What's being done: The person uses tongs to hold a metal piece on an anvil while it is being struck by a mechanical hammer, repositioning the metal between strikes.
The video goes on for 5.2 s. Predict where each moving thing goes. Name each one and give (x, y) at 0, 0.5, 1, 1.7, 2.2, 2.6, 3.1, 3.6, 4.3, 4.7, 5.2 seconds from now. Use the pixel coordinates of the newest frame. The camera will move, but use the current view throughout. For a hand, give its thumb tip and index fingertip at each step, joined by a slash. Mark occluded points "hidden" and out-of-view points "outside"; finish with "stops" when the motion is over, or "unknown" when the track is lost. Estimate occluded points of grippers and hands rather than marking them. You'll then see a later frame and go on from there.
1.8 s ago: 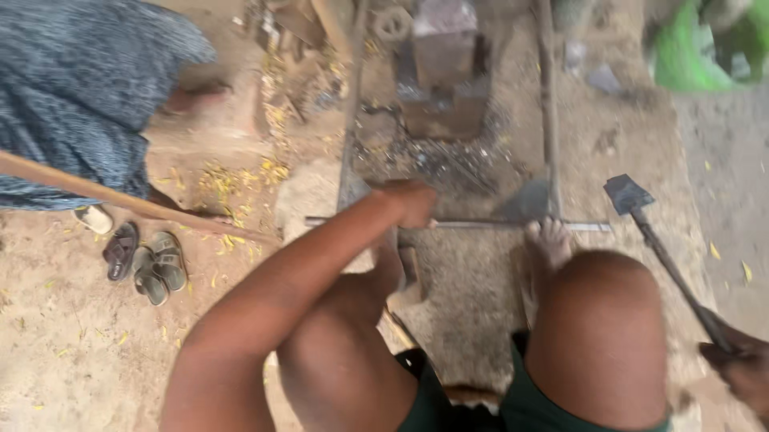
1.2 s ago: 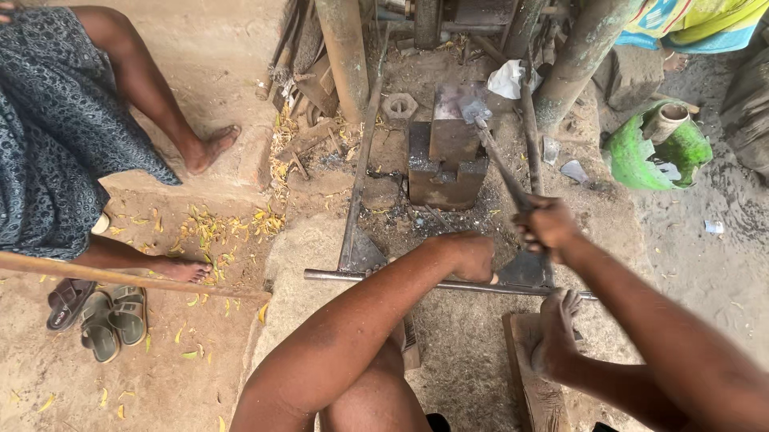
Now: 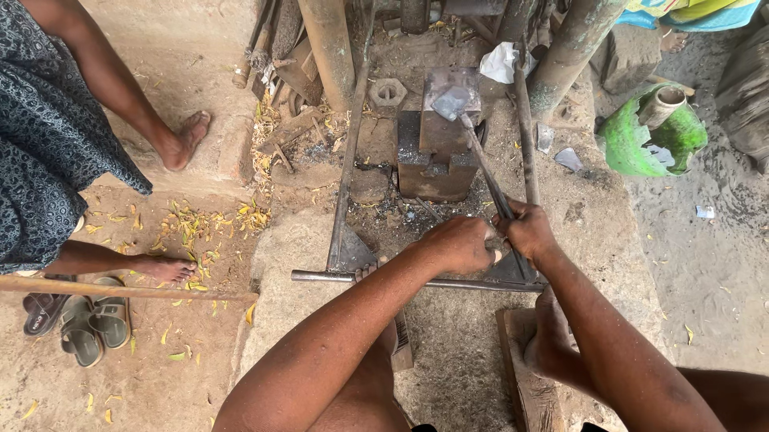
long metal tongs: (496, 194) (488, 192) (485, 192) (477, 185) (517, 125) (497, 139) (493, 135) (490, 135) (492, 144) (490, 125) (487, 132)
flat grey metal piece: (452, 103) (457, 103) (455, 107) (451, 102) (474, 51) (454, 89) (448, 82) (451, 90) (456, 102) (443, 75) (440, 89)
left hand: (493, 262)/(492, 249) (497, 259)/(489, 249) (494, 260)/(487, 251) (485, 255)/(482, 250) (507, 241)/(500, 234) (491, 253)/(488, 253) (476, 149)/(478, 153) (497, 152)/(501, 156) (493, 159)/(497, 155) (501, 146)/(508, 146) (504, 151)/(511, 150)
right hand: (497, 223)/(495, 210) (488, 224)/(480, 213) (486, 227)/(482, 222) (478, 221)/(475, 206) (532, 176)/(534, 140) (519, 172)/(510, 133) (517, 172)/(504, 128) (500, 165)/(508, 145) (494, 172)/(503, 154) (500, 157)/(505, 129) (501, 163)/(505, 131)

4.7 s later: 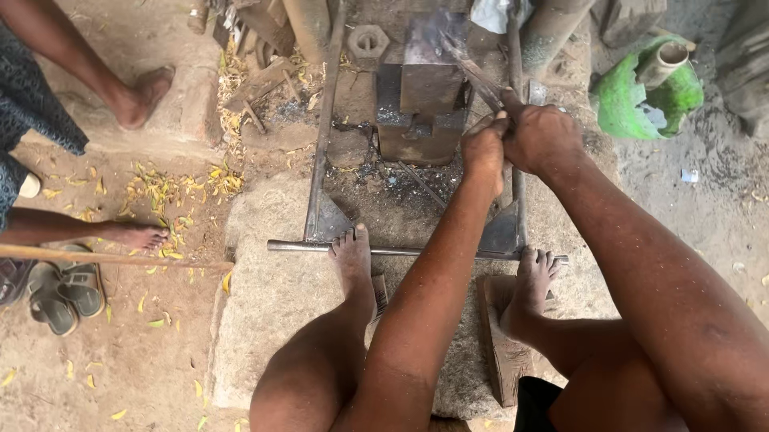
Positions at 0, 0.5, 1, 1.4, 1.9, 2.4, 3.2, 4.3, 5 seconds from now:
long metal tongs: (490, 94) (486, 101) (482, 104) (477, 117) (484, 108) (484, 100) (485, 105) (434, 145) (426, 147)
flat grey metal piece: (441, 34) (437, 50) (437, 55) (438, 57) (440, 59) (438, 51) (437, 54) (429, 57) (425, 57)
left hand: (501, 118)/(507, 117) (504, 124)/(511, 123) (496, 121)/(505, 121) (492, 115)/(497, 112) (492, 118)/(501, 115) (496, 120)/(503, 118) (498, 124)/(505, 124) (432, 132)/(436, 148) (412, 128)/(422, 139)
right hand: (500, 131)/(506, 98) (501, 138)/(507, 101) (493, 139)/(500, 102) (489, 127)/(513, 122) (488, 131)/(493, 98) (493, 134)/(500, 96) (501, 141)/(501, 103) (444, 201)/(436, 187) (436, 206)/(428, 191)

